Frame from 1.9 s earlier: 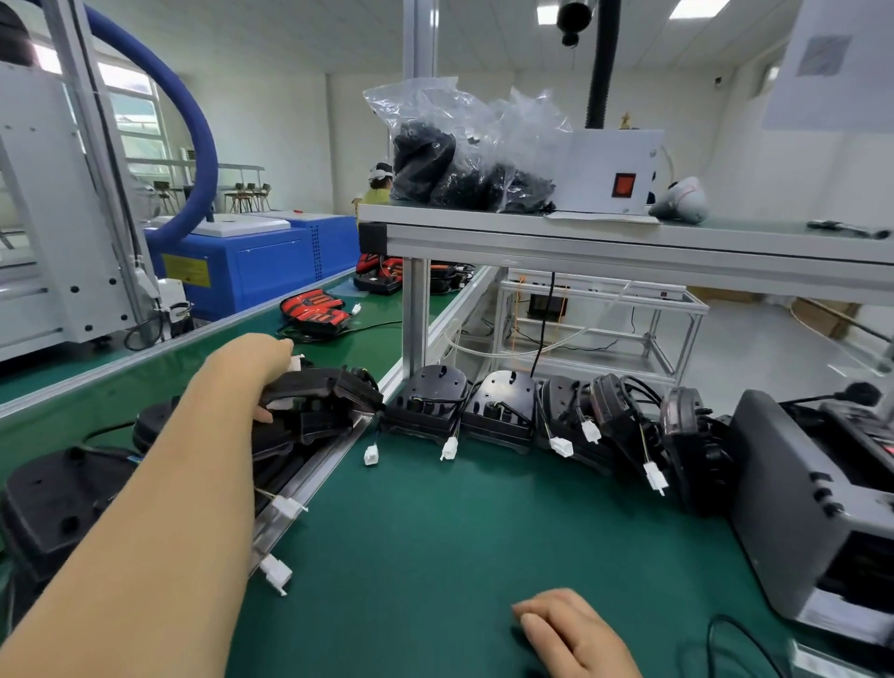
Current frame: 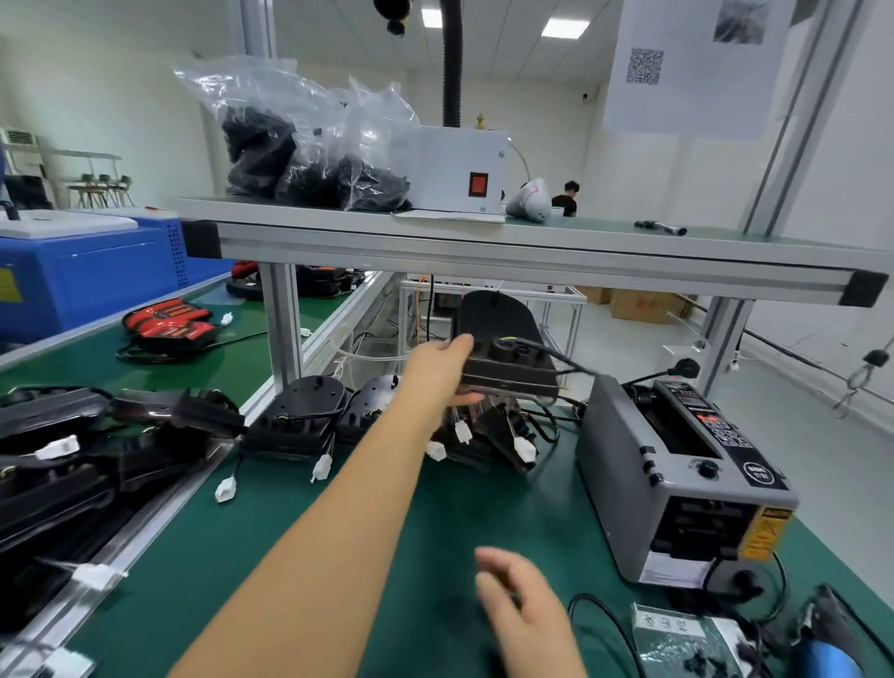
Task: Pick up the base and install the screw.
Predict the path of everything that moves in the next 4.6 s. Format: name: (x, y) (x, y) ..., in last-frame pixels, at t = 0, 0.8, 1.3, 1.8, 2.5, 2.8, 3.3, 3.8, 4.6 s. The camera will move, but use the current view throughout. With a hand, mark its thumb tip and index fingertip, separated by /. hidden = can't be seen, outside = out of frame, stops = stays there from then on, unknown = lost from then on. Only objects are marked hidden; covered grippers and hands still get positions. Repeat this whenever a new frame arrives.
black plastic base with cable: (503, 350) (400, 621) (409, 659) (422, 665) (421, 663) (420, 660) (419, 662) (422, 663) (412, 670)
left hand: (471, 340)/(473, 356) (336, 647)/(339, 615) (335, 671)/(338, 620) outside/(415, 651) outside outside outside outside outside
right hand: (473, 574)/(467, 549) (517, 599)/(489, 630) (510, 649)/outside (514, 663)/outside (602, 648)/outside (769, 626)/(748, 631) (750, 633)/(728, 617) (508, 638)/(495, 636) outside

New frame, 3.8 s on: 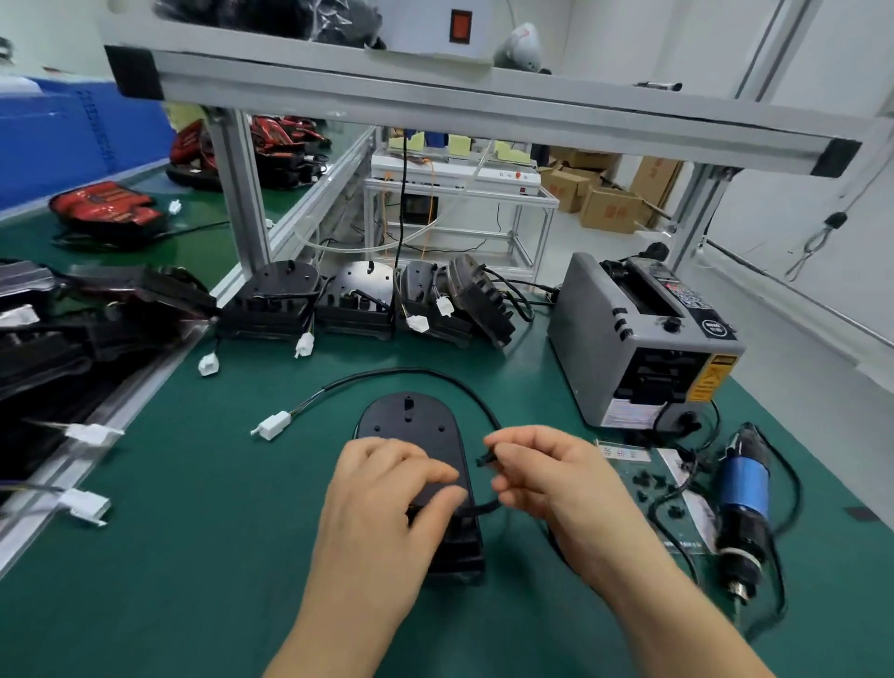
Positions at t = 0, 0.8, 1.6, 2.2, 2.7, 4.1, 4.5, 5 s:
small black cable clip: (486, 457) hidden (432, 514) (431, 513) (430, 502) (438, 497) (435, 502) (423, 501)
left hand: (461, 494)/(458, 486) (447, 492)/(445, 507) (418, 515)/(418, 517) (419, 513)/(418, 524) (420, 513)/(420, 521) (442, 508)/(444, 510) (445, 522)/(453, 498) (423, 519)/(438, 497)
right hand: (493, 454)/(483, 450) (452, 516)/(451, 530) (432, 524)/(454, 544) (435, 516)/(463, 530) (425, 512)/(457, 507) (439, 506)/(436, 502) (439, 509)/(436, 500) (532, 472)/(530, 466)

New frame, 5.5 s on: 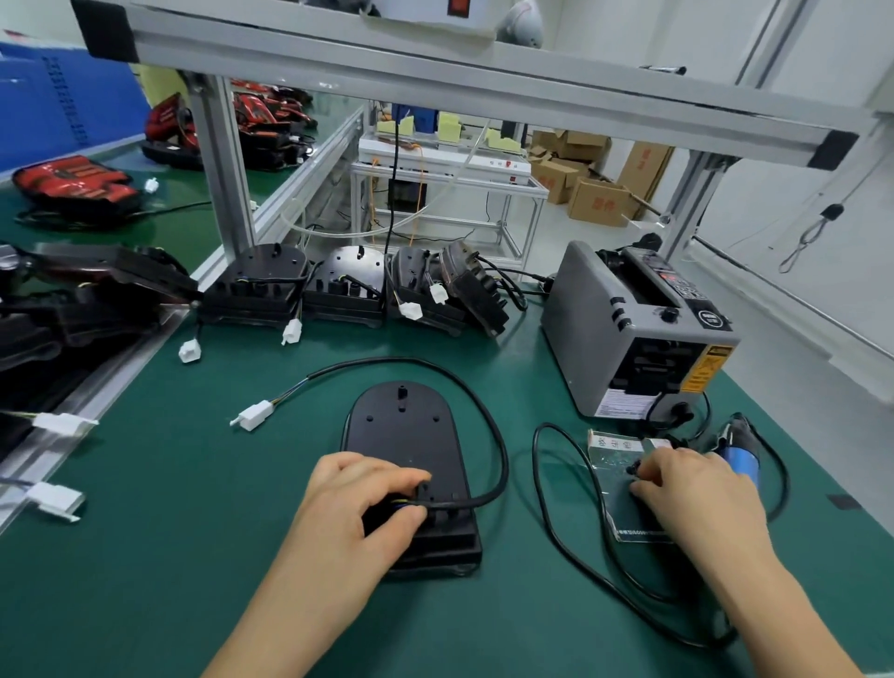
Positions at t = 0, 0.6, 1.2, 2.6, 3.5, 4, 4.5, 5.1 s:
black plastic base with cable: (411, 471) (404, 469) (400, 466) (393, 473) (389, 476) (395, 471) (401, 473) (409, 473)
small black screw: hidden (431, 484) (423, 486) (434, 506) (423, 504) (423, 501) (423, 499) (431, 502)
left hand: (422, 508)/(439, 487) (420, 511)/(439, 486) (419, 507)/(440, 480) (400, 516)/(419, 515) (403, 515)/(416, 514) (445, 518)/(425, 509) (409, 543)/(419, 529) (415, 530)/(426, 517)
right hand: (634, 467)/(638, 473) (434, 480)/(439, 498) (419, 478)/(437, 491) (431, 508)/(439, 507) (413, 507)/(433, 496) (420, 498)/(430, 493) (418, 494)/(431, 494) (451, 450)/(468, 461)

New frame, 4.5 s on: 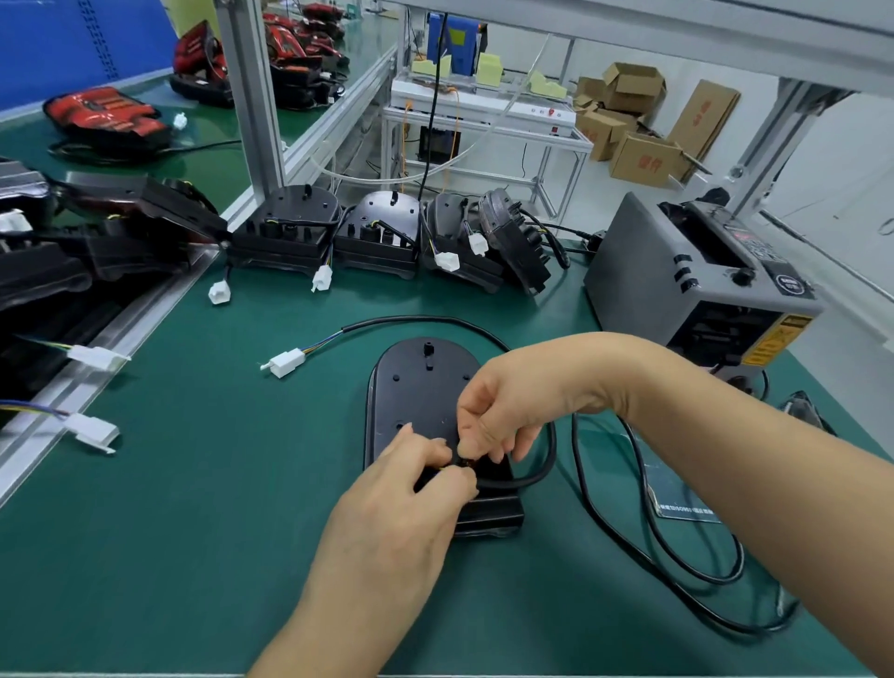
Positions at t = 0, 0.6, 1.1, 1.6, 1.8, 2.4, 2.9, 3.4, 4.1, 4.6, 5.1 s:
blue and black electric screwdriver: (803, 415) (803, 415) (793, 488) (834, 469) outside (713, 301) (602, 247) (578, 233) (538, 226) (520, 225) (624, 259)
left hand: (441, 501)/(454, 488) (450, 489)/(462, 477) (454, 481)/(460, 483) (454, 492)/(461, 488) (450, 488)/(460, 490) (451, 497)/(459, 489) (449, 492)/(458, 484) (443, 484)/(454, 480) (445, 500)/(460, 481) (449, 497)/(457, 488) (463, 480)/(460, 486)
right hand: (453, 453)/(467, 454) (492, 410)/(509, 423) (778, 449)/(813, 470) (793, 442)/(811, 468) (878, 377)/(845, 407) (726, 244)/(679, 247) (585, 209)/(592, 204) (547, 208)/(570, 190) (498, 219)/(526, 187) (478, 228)/(502, 195) (608, 210)/(596, 221)

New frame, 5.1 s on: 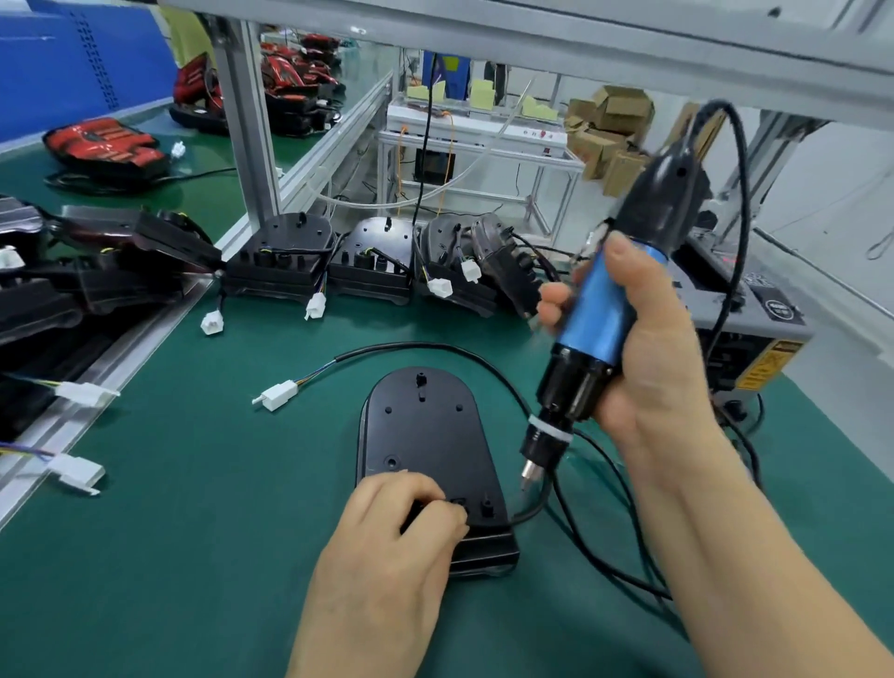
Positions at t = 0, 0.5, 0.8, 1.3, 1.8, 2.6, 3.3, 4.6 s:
blue and black electric screwdriver: (608, 308) outside (825, 476) (810, 483) (800, 484) (809, 511) stops
small piece of black tape: hidden hidden hidden hidden hidden hidden (721, 360) (396, 463)
left hand: (455, 520)/(453, 525) (469, 523)/(468, 514) (472, 522)/(472, 515) (472, 525)/(473, 516) (472, 525)/(473, 518) (464, 517)/(454, 514) (466, 519)/(456, 519) (365, 461)/(375, 407)
right hand: (594, 247)/(584, 255) (875, 373)/(840, 399) (796, 410)/(790, 442) (770, 420)/(778, 458) (782, 435)/(805, 470) (729, 353)/(721, 366) (721, 360)/(726, 370) (396, 454)/(396, 457)

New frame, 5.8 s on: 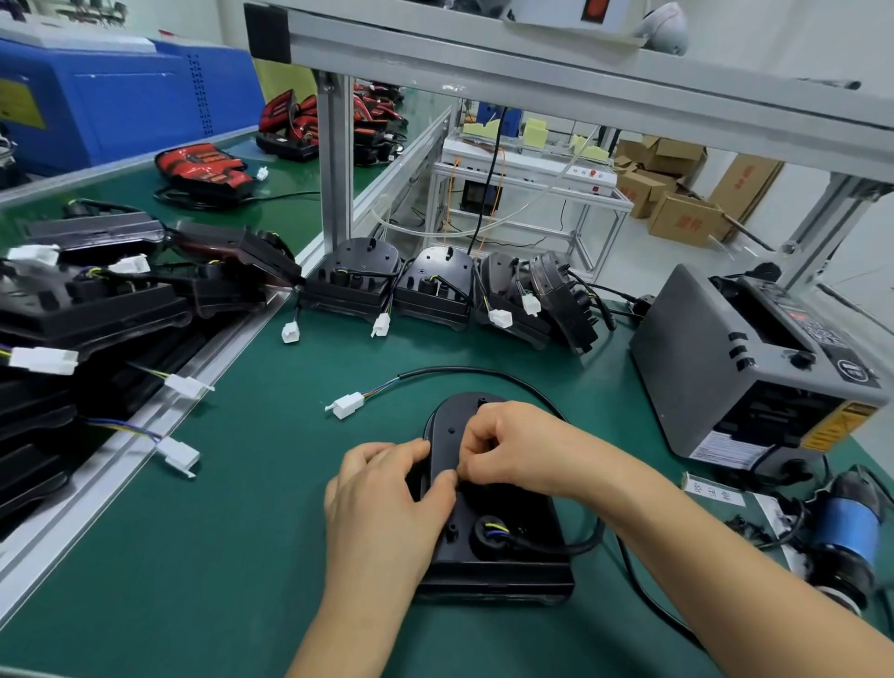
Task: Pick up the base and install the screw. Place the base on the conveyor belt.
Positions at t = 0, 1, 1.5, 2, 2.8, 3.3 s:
black plastic base with cable: (489, 499) (490, 495) (487, 495) (489, 498) (493, 498) (463, 447)
small piece of black tape: (458, 479) (456, 480) (455, 480) (455, 480) (458, 478) (432, 443)
left hand: (450, 464)/(433, 430) (385, 547)/(448, 476) (400, 373)/(399, 356) (407, 438)/(407, 442) (450, 496)/(429, 545) (435, 500)/(407, 445)
right hand: (461, 469)/(469, 476) (537, 496)/(511, 464) (586, 528)/(588, 543) (549, 513)/(556, 537) (540, 503)/(524, 483) (523, 448)/(485, 414)

